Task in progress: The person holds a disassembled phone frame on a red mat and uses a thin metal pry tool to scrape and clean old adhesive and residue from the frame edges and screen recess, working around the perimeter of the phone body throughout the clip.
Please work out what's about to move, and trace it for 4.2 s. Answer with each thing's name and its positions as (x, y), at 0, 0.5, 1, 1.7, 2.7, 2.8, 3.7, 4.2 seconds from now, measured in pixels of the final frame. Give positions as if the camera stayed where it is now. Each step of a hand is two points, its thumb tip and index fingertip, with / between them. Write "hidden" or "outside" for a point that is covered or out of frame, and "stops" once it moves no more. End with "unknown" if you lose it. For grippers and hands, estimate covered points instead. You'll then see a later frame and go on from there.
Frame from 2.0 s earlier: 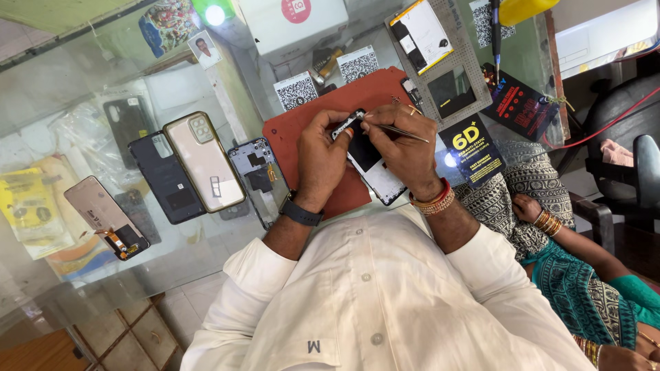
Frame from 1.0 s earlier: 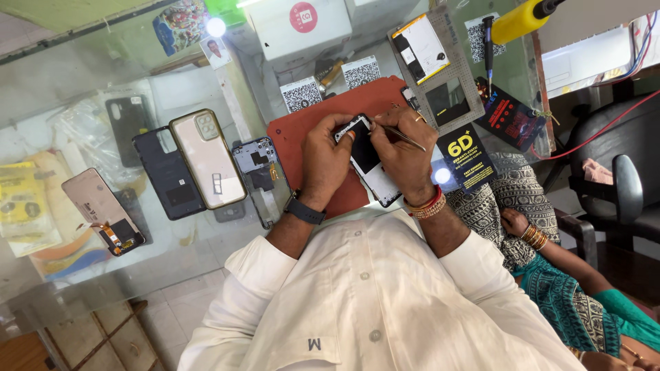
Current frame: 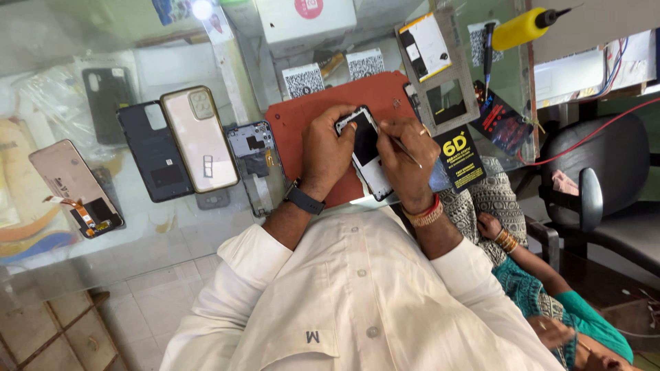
disassembled phone frame: (366, 153) (367, 158) (362, 161) (359, 159) (363, 181) (364, 183) (368, 197) (370, 207)
thin metal pry tool: (401, 146) (409, 160) (400, 165) (395, 164) (393, 192) (394, 199) (395, 210) (393, 216)
left hand: (353, 122)/(352, 106) (351, 129)/(351, 114) (347, 132)/(347, 117) (344, 130)/(343, 114) (349, 154)/(350, 139) (351, 157)/(351, 143) (357, 174)/(357, 162) (360, 187)/(361, 176)
right hand: (381, 129)/(385, 127) (385, 141)/(390, 140) (377, 144)/(385, 145) (374, 142)/(380, 142) (377, 171)/(378, 173) (379, 177)/(380, 178) (381, 188)/(382, 192) (380, 199)/(383, 202)

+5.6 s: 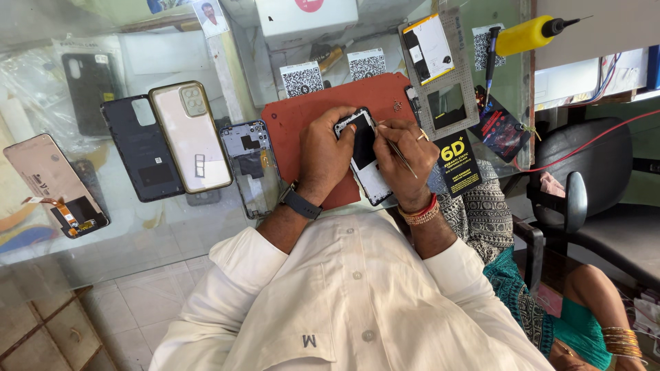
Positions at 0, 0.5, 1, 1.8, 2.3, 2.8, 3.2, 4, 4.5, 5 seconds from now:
disassembled phone frame: (366, 156) (366, 154) (363, 145) (354, 136) (358, 130) (365, 129) (364, 131) (364, 137) stops
thin metal pry tool: (398, 154) (395, 143) (395, 123) (386, 107) (388, 97) (394, 92) (399, 96) (403, 94) (400, 66) (398, 70)
left hand: (352, 124)/(354, 108) (351, 125)/(353, 109) (346, 116)/(347, 100) (338, 102)/(337, 88) (340, 94)/(340, 79) (345, 92)/(345, 78) (345, 95)/(344, 79) (345, 103)/(344, 88) stops
right hand: (379, 130)/(384, 130) (373, 121)/(378, 119) (364, 107)/(368, 101) (357, 98)/(357, 92) (361, 92)/(361, 83) (364, 84)/(364, 76) (369, 83)/(369, 75) (363, 87)/(366, 80) (357, 71)/(363, 77) (357, 71)/(362, 77)

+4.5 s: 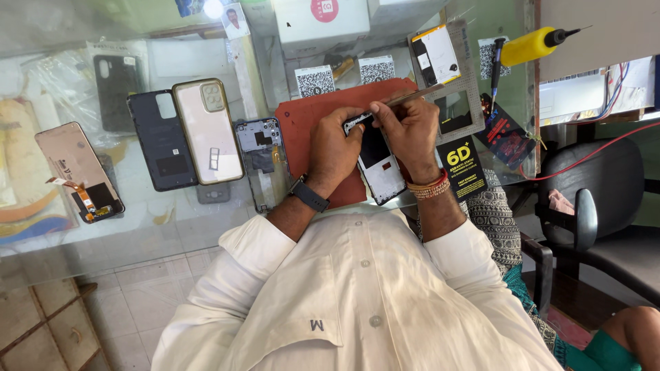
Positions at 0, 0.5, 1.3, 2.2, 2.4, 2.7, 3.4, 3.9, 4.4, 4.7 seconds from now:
right hand: (371, 100)/(376, 104) (371, 100)/(375, 104) (372, 105)/(377, 109) (375, 104)/(378, 107) (377, 102)/(379, 108) (375, 104)/(378, 107) (386, 93)/(387, 103) (378, 90)/(382, 103) stops

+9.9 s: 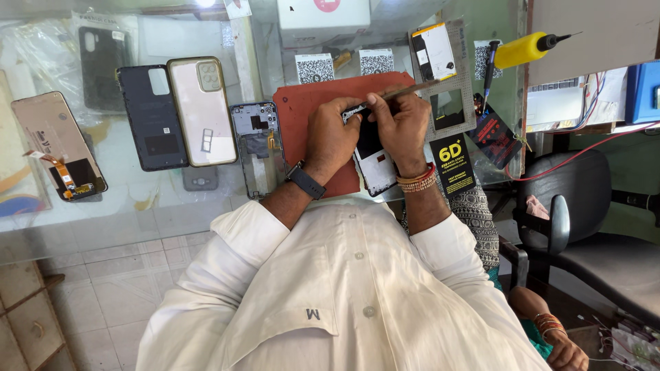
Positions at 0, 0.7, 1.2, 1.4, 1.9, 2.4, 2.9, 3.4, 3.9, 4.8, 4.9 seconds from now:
thin metal pry tool: (403, 91) (412, 83) (407, 88) (409, 88) (407, 95) (406, 95) (410, 93) (416, 94) (422, 117) (404, 117) (397, 133)
right hand: (366, 89)/(371, 94) (375, 78)/(384, 87) (370, 82)/(374, 92) (373, 82)/(378, 92) (373, 88)/(376, 96) (372, 90)/(374, 95) (378, 85)/(381, 94) (382, 91)/(386, 101) (389, 112)/(391, 122) (402, 124)/(399, 123) (384, 135)/(389, 128)

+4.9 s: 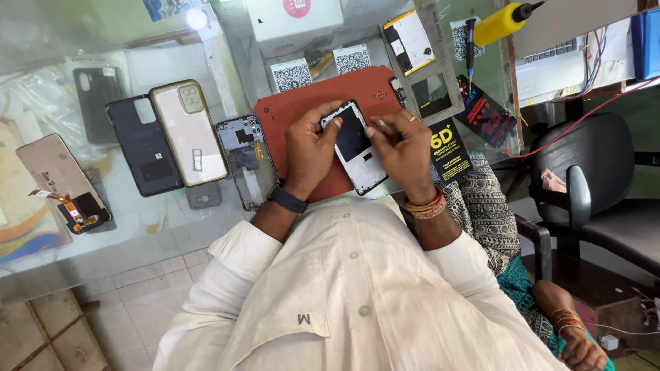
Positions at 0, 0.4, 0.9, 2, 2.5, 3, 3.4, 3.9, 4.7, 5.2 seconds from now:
disassembled phone frame: (356, 147) (355, 147) (353, 149) (350, 149) (349, 149) (349, 151) (348, 151) (347, 151) (348, 151) (342, 148)
thin metal pry tool: (384, 126) (356, 148) (396, 146) (391, 148) (399, 147) (406, 136) (401, 137) (395, 143) (402, 141) (393, 145)
left hand: (338, 120)/(339, 103) (339, 119)/(339, 103) (333, 122)/(334, 105) (334, 127)/(334, 108) (332, 128)/(332, 109) (331, 130)/(331, 111) (330, 131)/(330, 112) (330, 130)/(329, 111) (329, 130)/(328, 111) (321, 125)/(307, 94)
right hand: (371, 129)/(375, 122) (370, 119)/(375, 120) (371, 141)/(376, 125) (370, 138)/(370, 131) (370, 139)/(369, 135) (368, 139)/(369, 139) (368, 137)/(368, 138) (367, 138)/(368, 139) (368, 144)/(365, 137) (365, 146)/(365, 142)

